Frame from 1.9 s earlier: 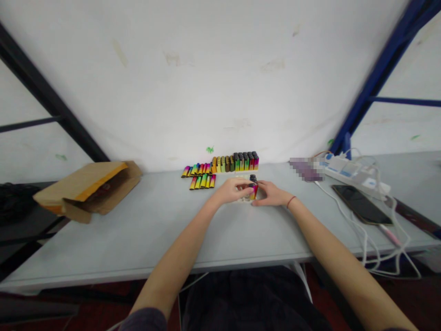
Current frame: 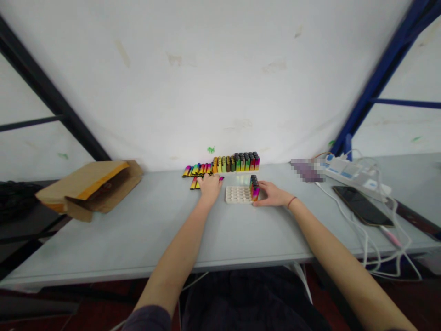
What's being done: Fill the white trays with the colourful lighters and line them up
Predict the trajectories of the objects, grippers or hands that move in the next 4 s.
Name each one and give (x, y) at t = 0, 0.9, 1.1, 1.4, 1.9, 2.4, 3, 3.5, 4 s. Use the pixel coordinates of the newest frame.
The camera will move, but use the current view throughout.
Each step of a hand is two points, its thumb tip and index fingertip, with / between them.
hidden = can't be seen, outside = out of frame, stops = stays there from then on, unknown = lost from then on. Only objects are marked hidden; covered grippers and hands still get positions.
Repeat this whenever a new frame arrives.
magenta rainbow lighter: (220, 179) (223, 176) (220, 175) (219, 176) (229, 177) (246, 181) stops
left hand: (220, 179)/(220, 179) (218, 165)/(224, 177) (215, 167)/(221, 176) (215, 167)/(220, 177) (227, 166)/(232, 172) (244, 180)/(247, 177) (241, 182)/(249, 177) (211, 172)/(209, 172) (212, 171)/(213, 166)

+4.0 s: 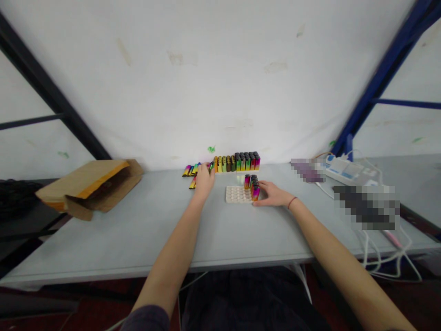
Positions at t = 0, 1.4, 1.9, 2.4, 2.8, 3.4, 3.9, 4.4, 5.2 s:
green rainbow lighter: (211, 168) hidden (221, 175) (219, 175) (237, 179) (247, 185) stops
gold rainbow lighter: (208, 182) (208, 182) (208, 182) (208, 182) (208, 182) (208, 182) (208, 182) (208, 180) (215, 173)

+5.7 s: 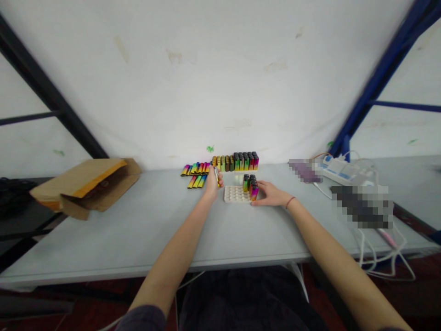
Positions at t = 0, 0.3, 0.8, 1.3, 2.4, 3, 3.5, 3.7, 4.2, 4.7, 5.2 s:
gold rainbow lighter: (217, 176) (218, 174) (217, 173) (216, 174) (245, 186) stops
blue rainbow lighter: (202, 182) (202, 182) (202, 182) (202, 182) (202, 182) (202, 182) (208, 178) (211, 181) (213, 172) (209, 173) (209, 173)
left hand: (211, 162)/(218, 171) (214, 163)/(219, 177) (213, 165)/(217, 174) (212, 165)/(216, 175) (250, 186)/(249, 184) (242, 180)/(245, 179) (209, 179)/(210, 179) (212, 183)/(211, 183) (218, 170)/(217, 174) (206, 164)/(210, 174) (206, 165)/(211, 171)

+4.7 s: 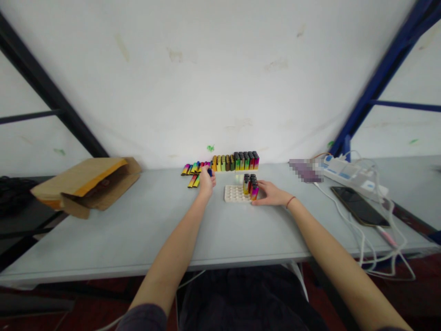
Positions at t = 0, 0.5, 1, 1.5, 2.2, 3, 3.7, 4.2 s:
blue rainbow lighter: (209, 172) (209, 173) (212, 173) (220, 173) (245, 188) stops
green rainbow lighter: (196, 182) (196, 182) (196, 182) (196, 182) (196, 182) (196, 182) (210, 179) (217, 172)
left hand: (207, 164)/(210, 173) (206, 164)/(212, 171) (206, 161)/(215, 174) (217, 161)/(222, 171) (251, 188)/(250, 184) (247, 183)/(245, 183) (212, 181)/(212, 178) (217, 166)/(218, 169)

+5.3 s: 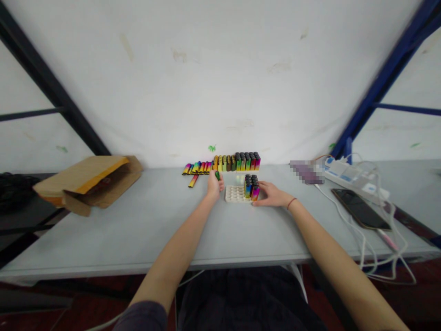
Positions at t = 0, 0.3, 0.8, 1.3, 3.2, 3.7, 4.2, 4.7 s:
green rainbow lighter: (218, 176) (217, 175) (217, 176) (242, 186) (248, 194) stops
red rainbow lighter: (193, 181) (193, 181) (193, 181) (193, 181) (211, 176) (217, 172) (217, 176) (219, 176)
left hand: (215, 168)/(218, 177) (213, 166)/(217, 177) (214, 168)/(218, 177) (247, 180)/(244, 179) (209, 164)/(214, 172) (212, 160)/(218, 170) (214, 167)/(217, 178) (217, 165)/(220, 179)

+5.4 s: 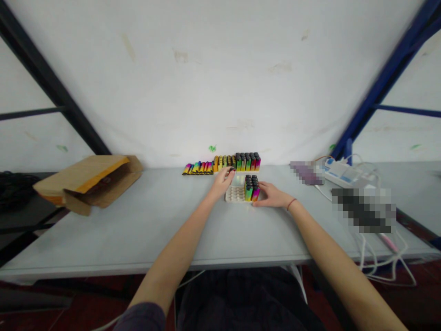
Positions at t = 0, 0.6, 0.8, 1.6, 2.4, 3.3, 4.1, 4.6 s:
red rainbow lighter: (229, 174) (241, 182) stops
magenta rainbow lighter: (187, 168) (187, 168) (187, 168) (184, 167) (228, 176) (228, 178) (219, 177) (216, 177)
left hand: (235, 171)/(234, 171) (241, 182)/(242, 174) (235, 177)/(238, 172) (183, 168)/(183, 169) (238, 173)/(233, 178) (237, 171)/(234, 176) (216, 163)/(219, 180) (212, 166)/(216, 179)

